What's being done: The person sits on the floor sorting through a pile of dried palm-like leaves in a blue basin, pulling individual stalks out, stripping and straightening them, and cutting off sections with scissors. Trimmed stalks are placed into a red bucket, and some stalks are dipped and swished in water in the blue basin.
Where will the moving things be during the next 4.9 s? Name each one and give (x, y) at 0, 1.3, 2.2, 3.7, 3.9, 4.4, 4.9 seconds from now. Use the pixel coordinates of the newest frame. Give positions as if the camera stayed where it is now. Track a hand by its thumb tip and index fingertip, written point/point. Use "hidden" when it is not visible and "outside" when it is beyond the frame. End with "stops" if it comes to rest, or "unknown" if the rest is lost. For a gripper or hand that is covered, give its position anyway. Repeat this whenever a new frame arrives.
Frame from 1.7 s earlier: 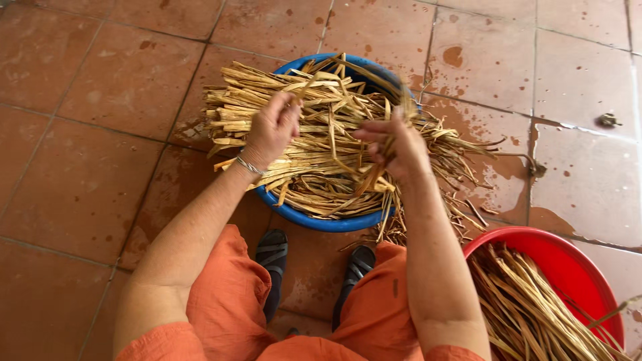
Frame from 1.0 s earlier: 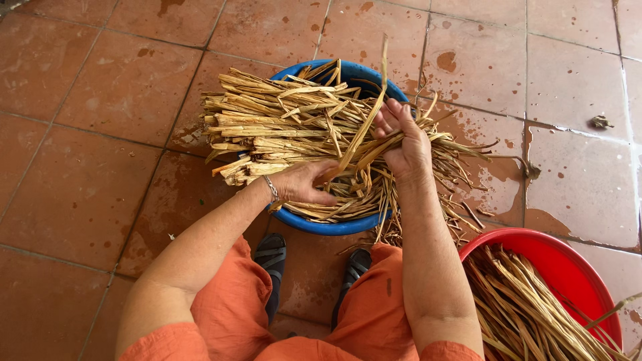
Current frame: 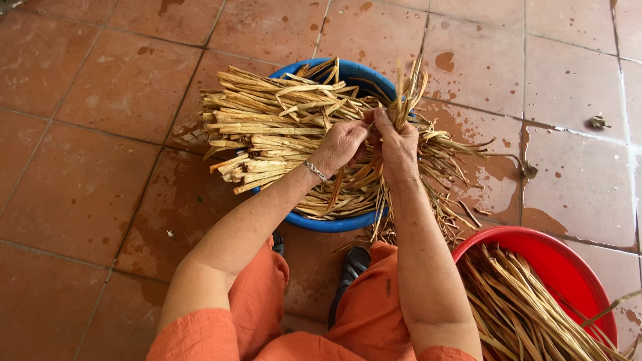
thin bunch of long dried stalks: (389, 125) (413, 189) (457, 195) (492, 197) (490, 210) (446, 151) (381, 150)
left hand: (367, 129)/(374, 137) (302, 190)/(295, 204) (334, 178)/(341, 178) (404, 196)/(403, 191) (373, 197)/(380, 193) (338, 162)/(346, 152) (309, 178)/(316, 163)
right hand: (384, 109)/(369, 116) (551, 174)/(543, 172) (612, 204)/(603, 200) (616, 227)/(603, 223) (611, 227)/(600, 220) (563, 159)/(550, 154) (357, 169)/(342, 158)

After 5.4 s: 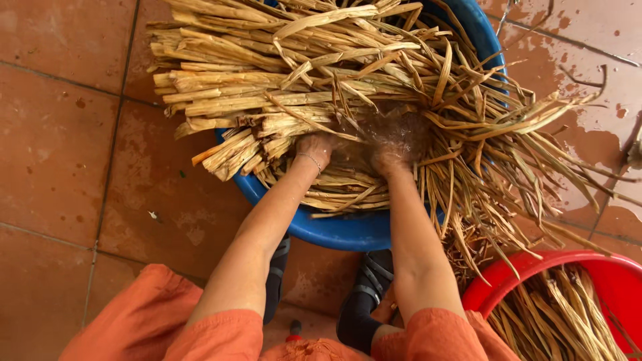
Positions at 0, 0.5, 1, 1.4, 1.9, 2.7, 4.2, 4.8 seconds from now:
bunch of broad pale dried stalks: hidden (343, 146) (308, 174) (291, 134) (289, 138) (285, 120) (287, 172) (218, 168)
left hand: (328, 144)/(326, 136) (256, 161)/(229, 142) (244, 174)/(224, 180) (163, 202)/(185, 171) (200, 153)/(207, 135) (202, 146)/(195, 127) (138, 205)/(139, 197) outside
right hand: (376, 145)/(371, 133) (438, 122)/(440, 128) (264, 178)/(230, 180) (301, 97)/(279, 92) (299, 112)/(281, 105) (282, 125)/(278, 106) (298, 111)/(278, 123) (428, 106)/(399, 114)

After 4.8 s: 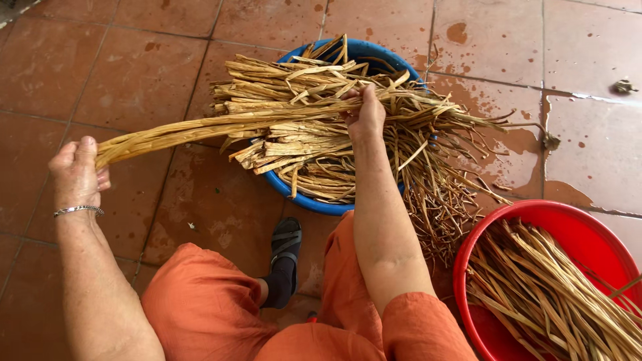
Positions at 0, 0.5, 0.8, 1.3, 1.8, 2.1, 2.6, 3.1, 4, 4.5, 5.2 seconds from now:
black scissors: (412, 286) (412, 286) (412, 286) (412, 286) (412, 286) (415, 301) (417, 296) (430, 251) (412, 232) (409, 233) (428, 227)
bunch of broad pale dried stalks: (266, 119) (350, 119) (383, 124) (394, 147) (370, 154) (363, 154) (362, 147) (368, 150) (357, 155) (358, 155) (364, 155)
left hand: (90, 136)/(96, 152) (278, 110)/(270, 99) (411, 129)/(404, 113) (403, 151)/(404, 153) (374, 161)/(378, 155) (367, 162)/(373, 154) (373, 158)/(373, 153) (380, 161)/(384, 155) (376, 166)/(377, 162) (376, 167)/(376, 164) (375, 153)/(383, 150)
right hand: (376, 84)/(362, 91) (375, 88)/(375, 101) (372, 125)/(381, 124) (402, 230)/(406, 224) (398, 348)/(407, 346) (400, 308)/(411, 297) (404, 298)/(423, 292) (426, 263)/(418, 236) (397, 231)/(405, 210) (395, 237)/(400, 214) (421, 233)/(405, 208)

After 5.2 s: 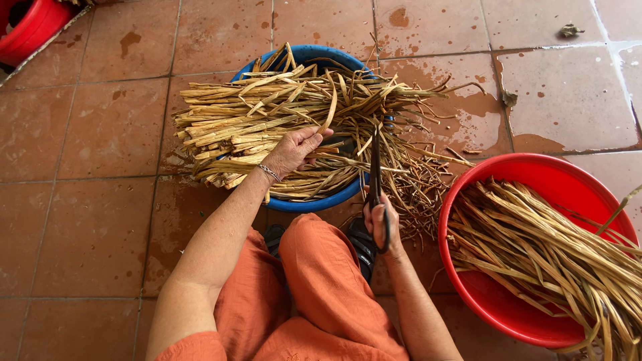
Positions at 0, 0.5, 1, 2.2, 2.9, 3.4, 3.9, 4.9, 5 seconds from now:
black scissors: (376, 193) (385, 187) (408, 192) (385, 196) (413, 225) (404, 253) (409, 257) stops
bunch of broad pale dried stalks: (313, 142) (318, 160) (307, 149) (300, 137) (291, 134) (212, 71) (350, 149) (617, 300) (607, 304)
left hand: (321, 138)/(330, 134) (327, 162)/(336, 163) (320, 148)/(325, 154) (314, 143)/(313, 144) (303, 146)/(306, 133) (211, 67)/(211, 69) unknown
right hand: (379, 202)/(367, 185) (405, 198)/(372, 188) (414, 201)/(393, 189) (393, 206)/(371, 196) (402, 228)/(407, 222) (392, 259)/(414, 241) (354, 186)/(363, 171) outside outside

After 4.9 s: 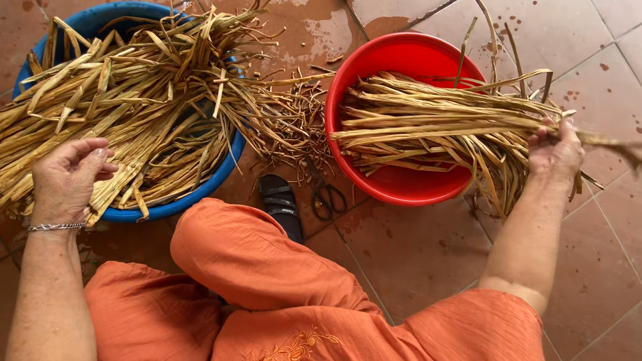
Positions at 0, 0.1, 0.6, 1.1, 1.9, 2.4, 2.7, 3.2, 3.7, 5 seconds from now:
bunch of broad pale dried stalks: (481, 124) (478, 131) (423, 89) stops
large bundle of dried stalks: (120, 85) (120, 85) (120, 85) (120, 85) (172, 101) (148, 63) (206, 100) (209, 93) (204, 100) (120, 83)
left hand: (103, 151)/(105, 141) (101, 153)/(101, 143) (127, 161)/(121, 150) (106, 135)/(32, 76) (149, 133)/(125, 117) (131, 132)/(75, 96) (195, 163)/(182, 133) (115, 57)/(114, 62) (174, 102)/(156, 100) unknown
right hand: (567, 115)/(564, 116) (566, 125)/(562, 126) (484, 111)/(492, 123) (236, 86)/(221, 52) (218, 68)/(202, 54) (191, 5)/(191, 1) (238, 58)/(201, 35) (234, 148)/(255, 138) (217, 160)/(216, 157) (118, 121)/(113, 110)

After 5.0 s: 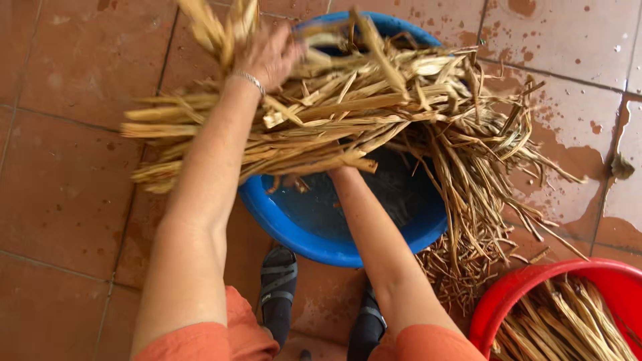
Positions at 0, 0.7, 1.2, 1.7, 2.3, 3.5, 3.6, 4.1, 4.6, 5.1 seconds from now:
single long dried stalk: hidden (364, 193) (305, 106) (205, 225) (389, 245) (455, 229) (457, 233) (495, 249) (499, 283) (492, 237)
right hand: (306, 127)/(310, 113) (344, 202)/(344, 191) (392, 189)/(394, 186) (359, 169)/(330, 172) (472, 156)/(460, 137) (550, 177)/(517, 178) (577, 176)/(547, 179) outside outside outside

